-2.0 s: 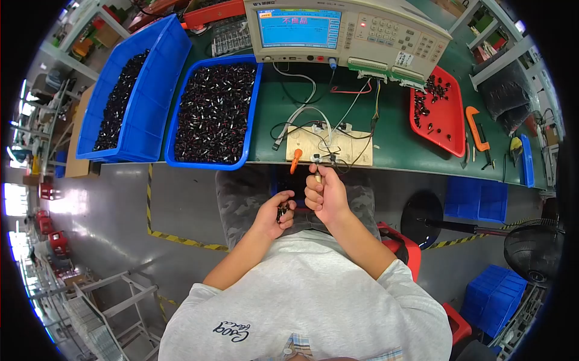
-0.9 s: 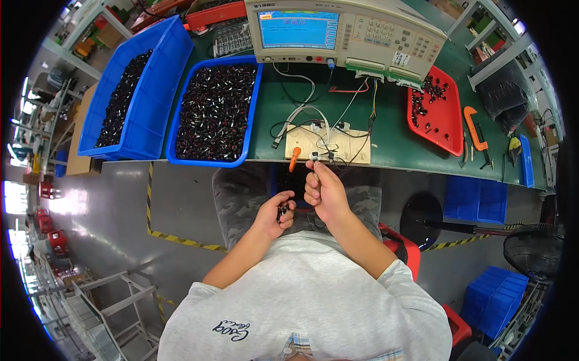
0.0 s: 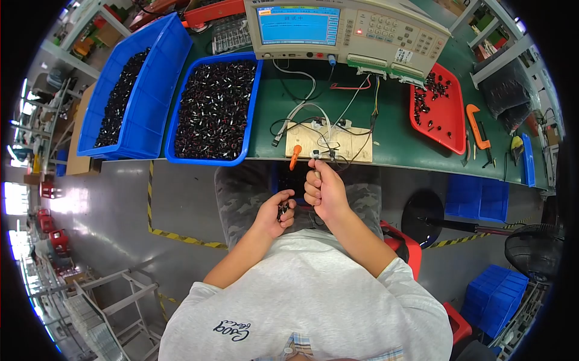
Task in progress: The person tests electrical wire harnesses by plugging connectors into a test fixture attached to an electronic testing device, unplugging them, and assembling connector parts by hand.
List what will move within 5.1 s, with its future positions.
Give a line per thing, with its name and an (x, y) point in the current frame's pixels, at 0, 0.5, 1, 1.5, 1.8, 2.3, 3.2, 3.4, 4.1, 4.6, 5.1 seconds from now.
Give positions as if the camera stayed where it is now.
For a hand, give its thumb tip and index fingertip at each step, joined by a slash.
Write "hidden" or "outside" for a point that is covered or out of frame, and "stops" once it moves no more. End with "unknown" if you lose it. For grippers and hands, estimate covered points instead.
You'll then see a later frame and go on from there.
metal test plug on a wire: (317, 174) (317, 174) hidden hidden hidden (307, 194) (315, 179) (317, 175) (316, 175) (317, 182) hidden
small black connector: hidden hidden hidden hidden hidden (299, 191) (315, 166) (316, 162) (315, 162) (309, 176) hidden

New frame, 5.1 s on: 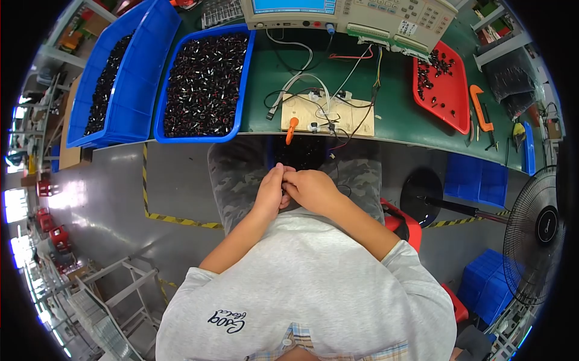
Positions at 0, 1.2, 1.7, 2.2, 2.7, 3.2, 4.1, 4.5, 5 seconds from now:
metal test plug on a wire: hidden (303, 168) (298, 171) (307, 159) (315, 148) (315, 148) (298, 169) (293, 174) (304, 162)
small black connector: hidden (289, 165) (292, 168) (304, 147) (314, 135) (314, 134) hidden hidden hidden
small black connector: hidden hidden hidden hidden hidden hidden hidden (287, 170) (307, 149)
left hand: (278, 164)/(293, 173) (281, 162)/(289, 168) (285, 164)/(288, 169) (282, 157)/(290, 161) (272, 158)/(284, 161) (268, 158)/(280, 164) (269, 160)/(281, 167) (278, 164)/(288, 167) (285, 165)/(298, 162)
right hand: (289, 184)/(287, 181) (291, 170)/(288, 162) (301, 175)/(290, 154) (307, 149)/(299, 151) (319, 136)/(309, 138) (319, 136)/(308, 138) (300, 170)/(293, 152) (295, 176)/(285, 159) (308, 153)/(297, 151)

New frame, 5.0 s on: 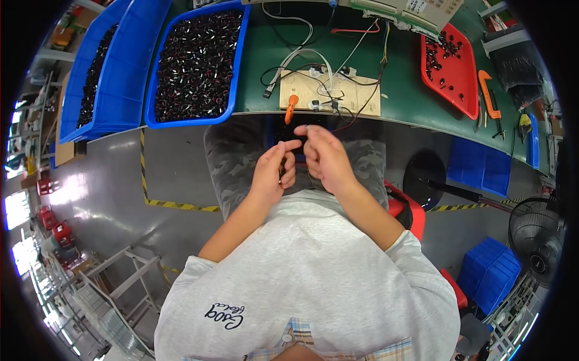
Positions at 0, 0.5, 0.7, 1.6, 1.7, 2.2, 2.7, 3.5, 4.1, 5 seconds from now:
metal test plug on a wire: (305, 144) (317, 130) (317, 130) (318, 130) (317, 132) (294, 154) (297, 157) (308, 142) (318, 129) hidden
small black connector: (308, 129) (316, 113) (316, 112) (316, 114) (316, 116) hidden hidden hidden hidden hidden
small black connector: hidden hidden hidden hidden hidden (288, 150) (288, 152) (315, 119) (316, 114) (316, 114)
left hand: (284, 146)/(298, 143) (282, 146)/(291, 144) (280, 145)/(289, 145) (270, 140)/(284, 154) (268, 142)/(281, 155) (276, 143)/(289, 152) (276, 142)/(285, 156) (283, 150)/(292, 146) (278, 145)/(287, 147) (280, 145)/(284, 148)
right hand: (309, 133)/(297, 132) (319, 118)/(307, 119) (319, 119)/(307, 120) (322, 115)/(308, 118) (319, 121)/(306, 123) (296, 157)/(287, 139) (295, 161)/(286, 137) (314, 126)/(305, 125) (322, 115)/(309, 117) (318, 120)/(308, 120)

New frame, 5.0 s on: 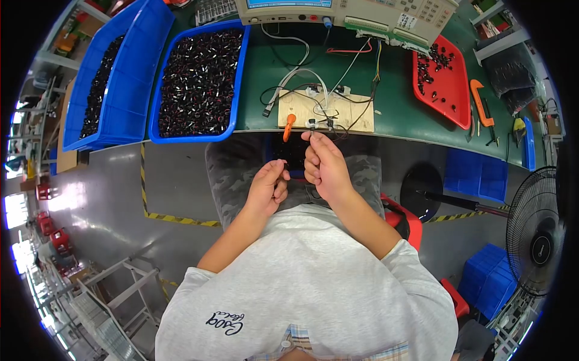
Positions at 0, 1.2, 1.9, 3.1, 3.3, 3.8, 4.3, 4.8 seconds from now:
metal test plug on a wire: hidden (297, 168) (297, 170) (313, 148) (314, 147) hidden hidden hidden
small black connector: (285, 162) (289, 165) (292, 167) (312, 131) (313, 131) (313, 131) hidden hidden
right hand: (315, 137)/(305, 138) (295, 168)/(285, 162) (297, 170)/(287, 154) (316, 134)/(306, 136) (316, 133)/(307, 136) (315, 136)/(304, 137) (288, 177)/(289, 169) (294, 174)/(291, 162)

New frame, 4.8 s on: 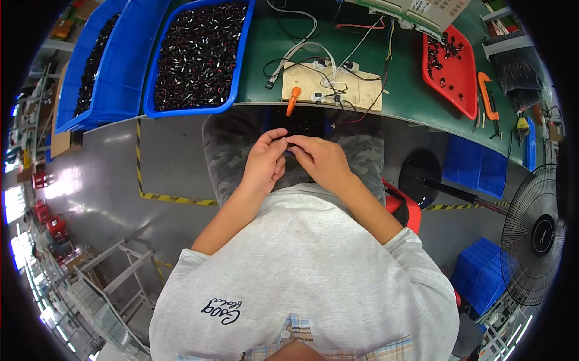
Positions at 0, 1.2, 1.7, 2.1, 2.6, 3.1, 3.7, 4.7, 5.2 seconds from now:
metal test plug on a wire: hidden hidden (320, 120) (320, 121) (318, 134) (315, 138) (311, 143) (301, 143) (319, 122)
small black connector: (289, 143) (318, 104) (319, 104) (319, 104) hidden hidden hidden hidden hidden
small black connector: hidden hidden hidden hidden hidden hidden (299, 140) (297, 136) (319, 105)
left hand: (284, 140)/(285, 135) (288, 140)/(288, 140) (284, 133)/(294, 142) (282, 135)/(293, 145) (267, 134)/(282, 141) (279, 133)/(297, 141) (290, 137)/(293, 143) (287, 136)/(297, 136) (286, 138)/(294, 139)
right hand: (297, 150)/(294, 137) (318, 110)/(308, 111) (323, 106)/(312, 109) (323, 107)/(312, 109) (305, 133)/(312, 115) (289, 163)/(290, 158) (300, 140)/(303, 137) (304, 138)/(293, 129) (322, 109)/(311, 111)

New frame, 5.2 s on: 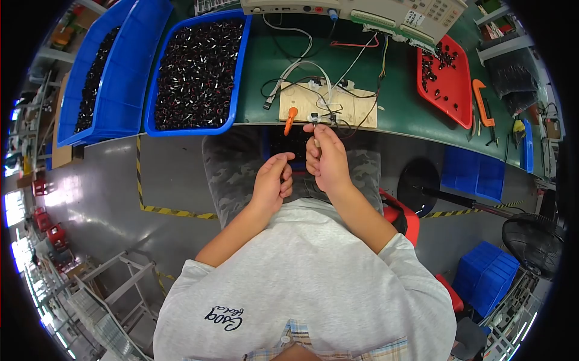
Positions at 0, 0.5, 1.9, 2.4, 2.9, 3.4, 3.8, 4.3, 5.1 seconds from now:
metal test plug on a wire: (316, 142) (315, 141) (301, 163) (305, 167) (292, 166) (295, 168) (304, 158) (315, 144) (316, 142)
small black connector: hidden hidden hidden (287, 162) (286, 163) (291, 164) (314, 130) stops
left hand: (284, 157)/(292, 158) (285, 158)/(292, 159) (288, 154)/(297, 164) (279, 151)/(286, 163) (277, 150)/(280, 165) (290, 161)/(282, 170) (280, 151)/(292, 159) (276, 153)/(286, 160) (278, 152)/(285, 159)
right hand: (318, 129)/(308, 131) (319, 128)/(308, 129) (291, 168)/(299, 157) (294, 169)/(298, 162) (293, 167)/(283, 151) (293, 174)/(285, 160) (314, 135)/(304, 135) (319, 132)/(309, 132) (319, 129)/(310, 131)

